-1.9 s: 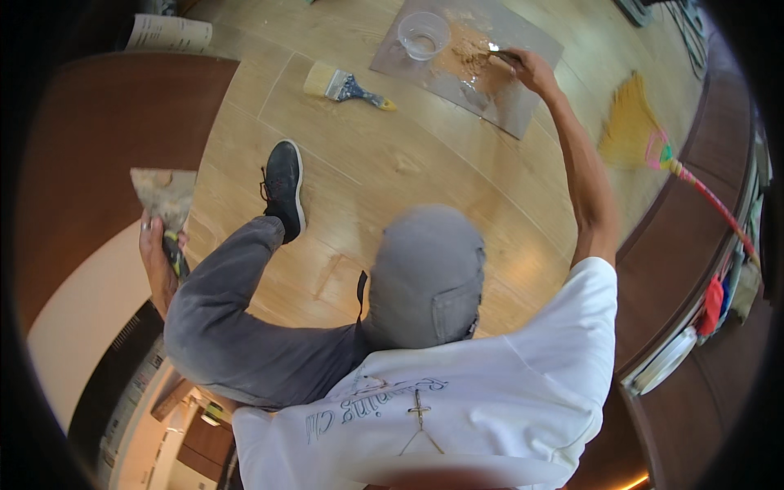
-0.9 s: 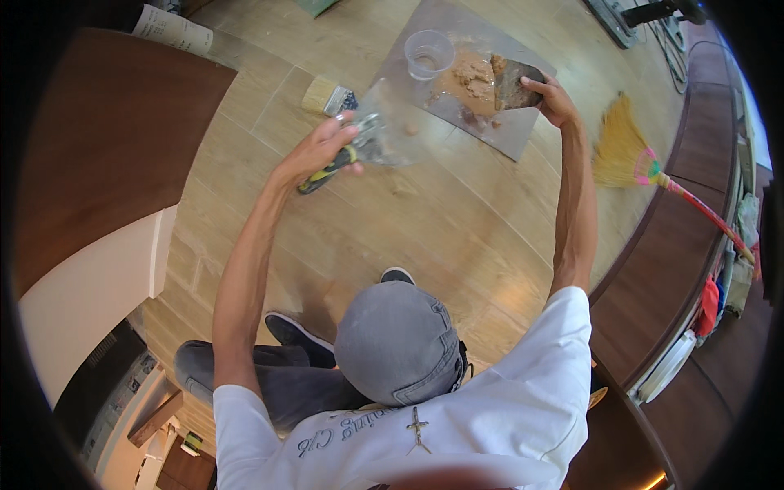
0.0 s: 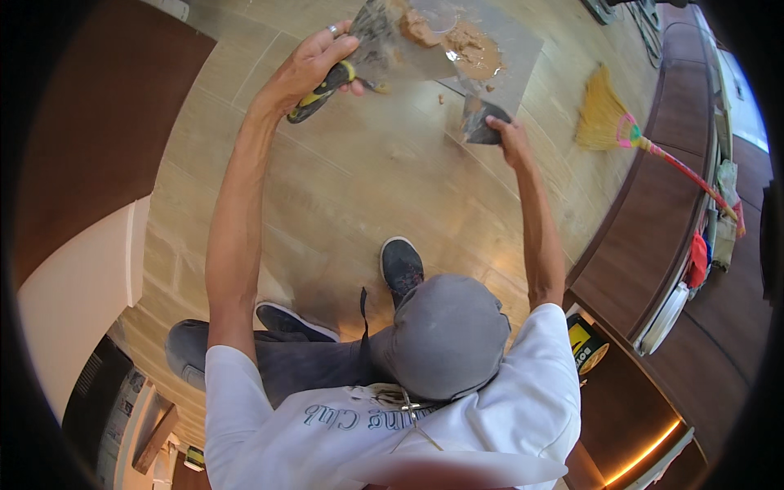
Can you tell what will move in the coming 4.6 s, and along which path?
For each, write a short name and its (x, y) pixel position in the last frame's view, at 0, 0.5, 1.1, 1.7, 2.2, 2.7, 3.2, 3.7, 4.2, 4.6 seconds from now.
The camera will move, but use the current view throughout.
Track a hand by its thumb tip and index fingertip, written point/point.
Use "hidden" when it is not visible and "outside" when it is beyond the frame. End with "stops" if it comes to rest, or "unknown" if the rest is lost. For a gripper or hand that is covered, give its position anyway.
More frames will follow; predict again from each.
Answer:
wide putty knife with black and yellow handle: (359, 58) (297, 110) (229, 95) (125, 266) (145, 258) (176, 267) (176, 266) (180, 266) (181, 265) (176, 251)
small flat dark scraper: (484, 121) (447, 106) (373, 62) (134, 254) (141, 231) (172, 139) (177, 134) (180, 122) (167, 217) (180, 193)
left hand: (357, 40)/(357, 28) (291, 97)/(298, 83) (205, 97)/(225, 63) (115, 267)/(117, 250) (135, 264)/(140, 245) (167, 268)/(169, 255) (167, 270)/(171, 257) (172, 274)/(175, 261) (170, 273)/(170, 258) (164, 255)/(165, 242)
right hand: (486, 115)/(485, 104) (453, 101)/(450, 93) (392, 73)/(364, 58) (136, 262)/(125, 242) (144, 216)/(140, 238) (179, 132)/(172, 136) (189, 129)/(179, 140) (187, 120)/(177, 130) (172, 202)/(163, 222) (181, 177)/(174, 198)

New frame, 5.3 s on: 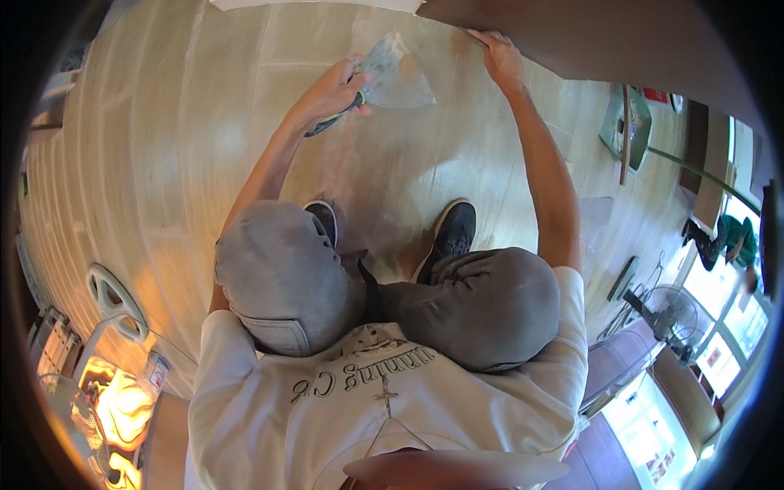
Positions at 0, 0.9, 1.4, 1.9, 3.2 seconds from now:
wide putty knife with black and yellow handle: (372, 86) (390, 88) (408, 82) (370, 67) (361, 73)
small flat dark scraper: (479, 36) (501, 107) (480, 90) (471, 66) (463, 100)
left hand: (369, 75)/(367, 63) (384, 64)/(384, 53) (409, 66)/(410, 55) (361, 55)/(366, 48) (357, 57)/(356, 48)
right hand: (489, 51)/(468, 33) (518, 136)/(488, 107) (514, 105)/(471, 91) (483, 78)/(463, 60) (482, 103)/(460, 87)

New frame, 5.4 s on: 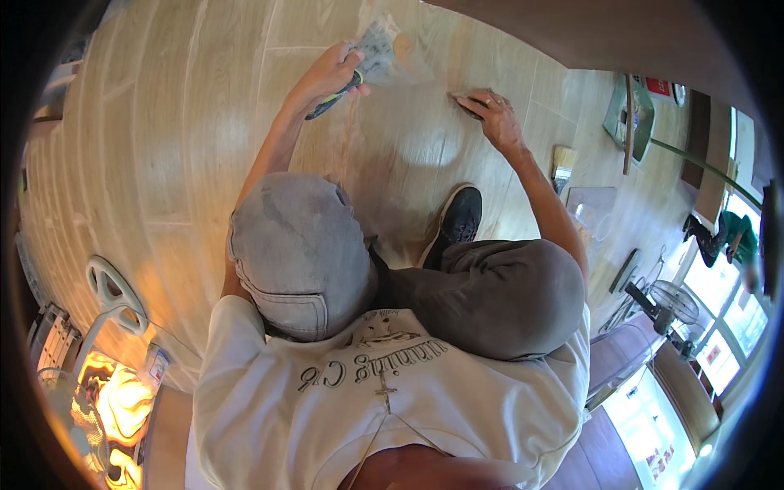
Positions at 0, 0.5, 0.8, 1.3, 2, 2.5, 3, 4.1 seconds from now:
wide putty knife with black and yellow handle: (368, 65) (358, 55) (355, 55) (356, 53) (366, 61) (461, 104) (428, 95) (357, 117)
small flat dark scraper: (467, 105) (455, 68) (452, 82) (455, 116) (465, 128) (514, 171) (521, 159) (460, 119)
left hand: (364, 50)/(361, 43) (353, 41)/(355, 33) (349, 38)/(353, 30) (351, 35)/(352, 22) (365, 49)/(364, 36) (465, 93)/(474, 88) (441, 85)/(430, 63) (352, 110)/(342, 98)
right hand: (486, 109)/(462, 98) (483, 80)/(461, 67) (470, 87)/(449, 76) (471, 119)/(447, 106) (470, 138)/(460, 124) (515, 188)/(503, 161) (532, 164)/(522, 150) (472, 115)/(446, 120)

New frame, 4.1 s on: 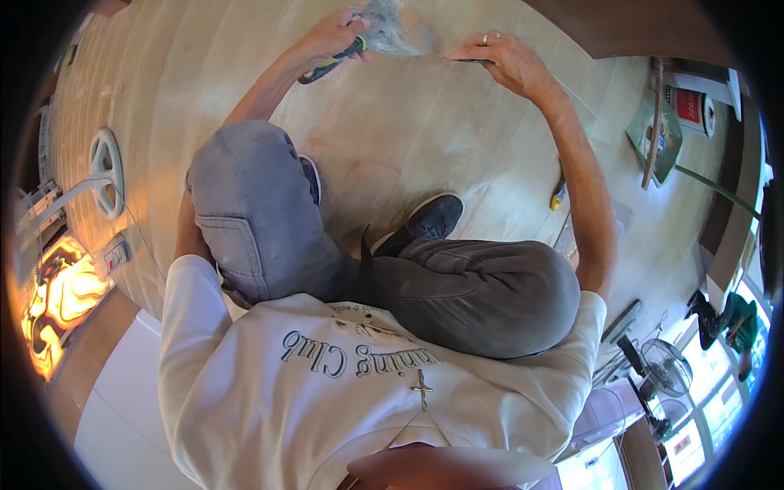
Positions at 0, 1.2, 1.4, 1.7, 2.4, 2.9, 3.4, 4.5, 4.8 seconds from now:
wide putty knife with black and yellow handle: (371, 36) (323, 50) (313, 51) (322, 56) (370, 72) (350, 54) (345, 57) stops
small flat dark scraper: (468, 58) (467, 82) (465, 90) (464, 88) (418, 76) (456, 90) (460, 88) (446, 132) (443, 131)
left hand: (366, 22)/(365, 20) (310, 35)/(316, 24) (303, 36)/(312, 24) (314, 40)/(319, 29) (365, 59)/(372, 49) (344, 40)/(358, 41) (338, 44)/(352, 42) (329, 42)/(342, 42) (331, 45)/(343, 40)
right hand: (482, 59)/(453, 53) (484, 90)/(460, 73) (481, 99)/(462, 85) (479, 94)/(461, 81) (442, 86)/(405, 73) (479, 100)/(454, 84) (475, 100)/(454, 83) (459, 137)/(434, 126) (452, 132)/(436, 121)

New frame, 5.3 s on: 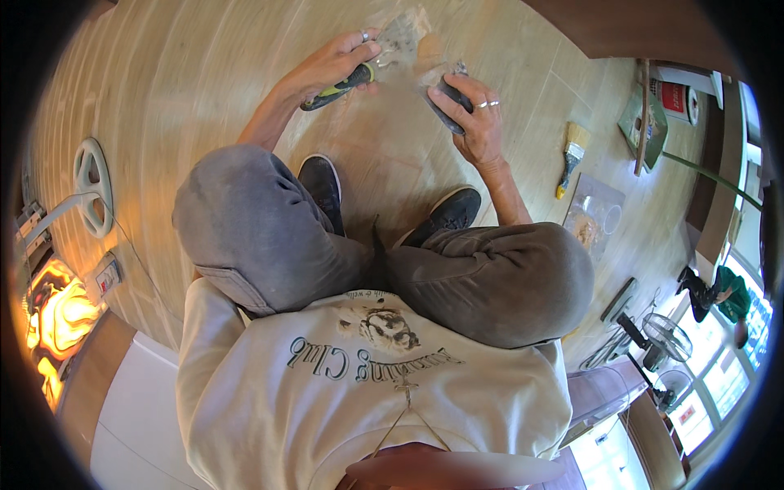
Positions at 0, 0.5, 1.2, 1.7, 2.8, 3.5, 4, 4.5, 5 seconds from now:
wide putty knife with black and yellow handle: (383, 61) (361, 53) (361, 52) (363, 53) (373, 72) (372, 71) (369, 73) (373, 77) (379, 81)
small flat dark scraper: (448, 100) (473, 58) (457, 101) (466, 79) (451, 134) (451, 137) (445, 150) (446, 150) (440, 159)
left hand: (379, 46)/(382, 41) (358, 35)/(358, 25) (358, 33)/(374, 35) (356, 37)/(364, 32) (371, 58)/(370, 49) (367, 54)/(376, 47) (368, 56)/(378, 49) (370, 59)/(381, 52) (375, 61)/(385, 55)
right hand: (451, 106)/(436, 86) (485, 64)/(467, 51) (474, 107)/(449, 103) (480, 85)/(456, 79) (464, 139)/(442, 127) (462, 145)/(437, 138) (459, 151)/(436, 147) (460, 158)/(435, 153) (450, 171)/(431, 168)

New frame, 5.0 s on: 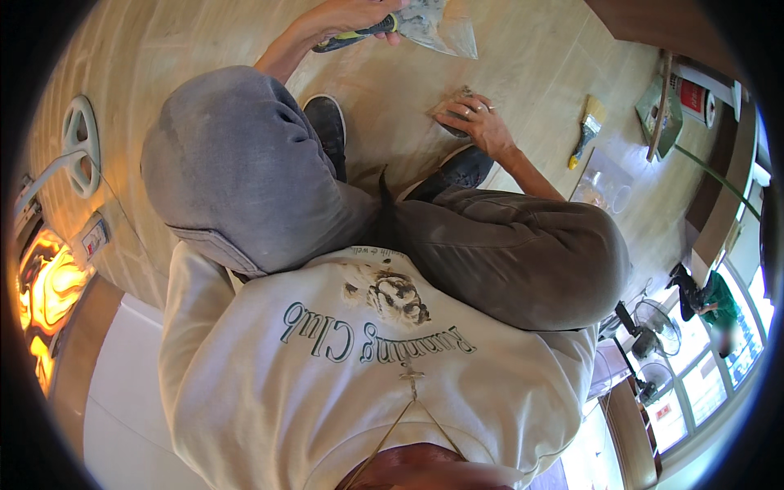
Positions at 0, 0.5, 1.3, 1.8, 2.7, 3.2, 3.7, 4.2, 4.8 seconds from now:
wide putty knife with black and yellow handle: (405, 21) (401, 20) (400, 22) (392, 15) (397, 15) (472, 18) (505, 7) (478, 4) (483, 12)
small flat dark scraper: (456, 113) (455, 120) (450, 105) (520, 71) (581, 139) (567, 77) (570, 69) (594, 28) (591, 29)
left hand: outside outside outside outside (413, 1)/outside (486, 8)/(484, 1) outside outside (489, 0)/(488, 0)
right hand: (465, 125)/(445, 120) (465, 126)/(443, 123) (460, 110)/(443, 113) (503, 72)/(502, 51) (590, 141)/(583, 137) (577, 96)/(565, 71) (584, 77)/(570, 61) (598, 34)/(594, 20) (594, 38)/(589, 24)

